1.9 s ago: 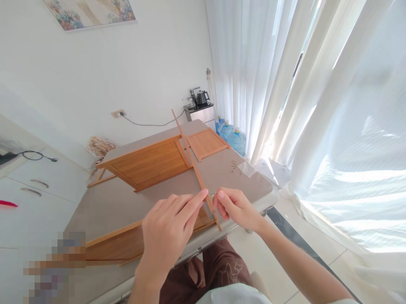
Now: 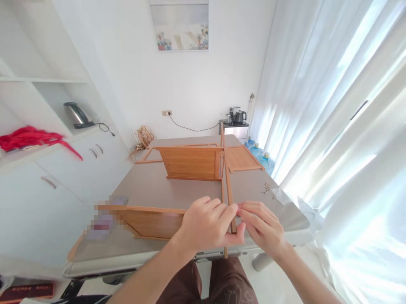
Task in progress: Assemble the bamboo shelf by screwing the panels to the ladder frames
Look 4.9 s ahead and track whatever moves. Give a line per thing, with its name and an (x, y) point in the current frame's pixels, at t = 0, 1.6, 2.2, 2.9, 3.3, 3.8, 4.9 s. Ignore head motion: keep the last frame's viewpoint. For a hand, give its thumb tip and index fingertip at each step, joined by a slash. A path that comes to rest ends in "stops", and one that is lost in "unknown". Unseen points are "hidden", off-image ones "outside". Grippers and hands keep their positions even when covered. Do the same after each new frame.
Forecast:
small metal hex key: hidden hidden hidden (236, 216) (235, 218) hidden (241, 236)
left hand: (237, 222)/(235, 210) (228, 228)/(218, 206) (218, 216)/(222, 214) (217, 216)/(224, 214) (217, 216)/(223, 215) stops
right hand: (245, 218)/(234, 215) (231, 131)/(229, 133) (250, 204)/(243, 205) (242, 221)/(239, 217) (239, 222)/(238, 218) (237, 222)/(237, 220) (244, 229)/(233, 213)

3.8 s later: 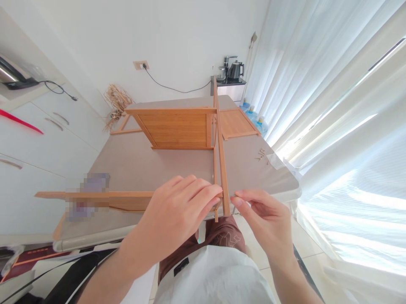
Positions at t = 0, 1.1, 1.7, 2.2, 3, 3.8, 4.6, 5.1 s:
bamboo ladder frame with two attached shelf panels: (206, 146) (201, 146) (202, 147) (205, 146) (209, 148) (210, 151) (206, 152) (193, 153)
small metal hex key: hidden (241, 219) (238, 176) (238, 177) (231, 194) (245, 177) (250, 132) hidden
left hand: (214, 198)/(218, 195) (214, 201)/(217, 198) (215, 199)/(217, 196) (214, 199)/(217, 197) (214, 198)/(218, 196) (212, 201)/(218, 198) (212, 206)/(214, 205) (118, 227)/(119, 221)
right hand: (235, 200)/(236, 198) (244, 207)/(233, 197) (231, 190)/(231, 197) (232, 190)/(236, 166) (231, 192)/(233, 197) (244, 184)/(245, 186) (247, 144)/(246, 123) unknown

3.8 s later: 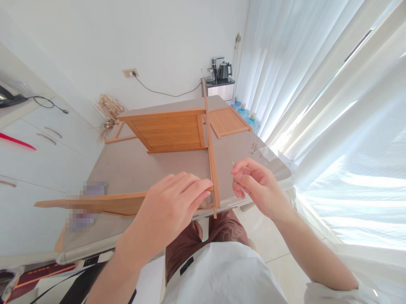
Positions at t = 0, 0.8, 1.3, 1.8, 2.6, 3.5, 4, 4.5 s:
bamboo ladder frame with two attached shelf panels: (199, 146) (194, 148) (181, 149) (175, 142) hidden (174, 150) (179, 141) (184, 140)
small metal hex key: (233, 167) (235, 127) hidden hidden hidden hidden hidden hidden
left hand: (204, 192)/(210, 189) (204, 196)/(206, 195) (118, 223)/(118, 216) (140, 209)/(136, 192) (71, 144)/(69, 143) (83, 140)/(82, 140) unknown
right hand: (233, 174)/(234, 176) (233, 137)/(232, 119) unknown

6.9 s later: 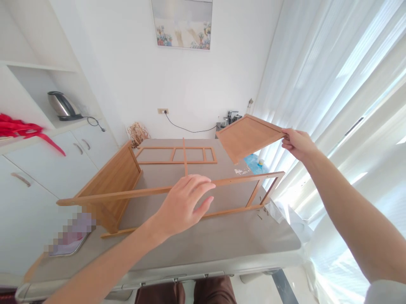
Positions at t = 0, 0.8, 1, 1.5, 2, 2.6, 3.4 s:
bamboo ladder frame with two attached shelf panels: (187, 173) (106, 206) stops
square bamboo shelf panel: hidden (190, 166) (185, 172) (154, 153) (190, 184) (188, 180) (249, 242)
left hand: (209, 198)/(215, 188) (151, 210)/(160, 194) (144, 210)/(154, 198) (141, 210)/(143, 209) unknown

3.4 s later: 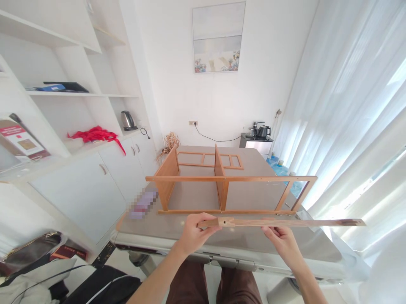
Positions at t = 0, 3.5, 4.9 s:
bamboo ladder frame with two attached shelf panels: (221, 184) (209, 190) (209, 171)
square bamboo shelf panel: (279, 223) outside outside
left hand: (221, 226)/(218, 225) (185, 181)/(183, 178) (188, 153)/(185, 153)
right hand: (262, 225)/(271, 237) outside outside

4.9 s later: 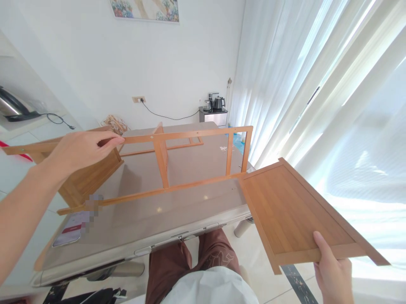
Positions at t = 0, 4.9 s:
bamboo ladder frame with two attached shelf panels: (162, 156) (155, 183)
left hand: (119, 140)/(118, 141) (114, 193)/(107, 194)

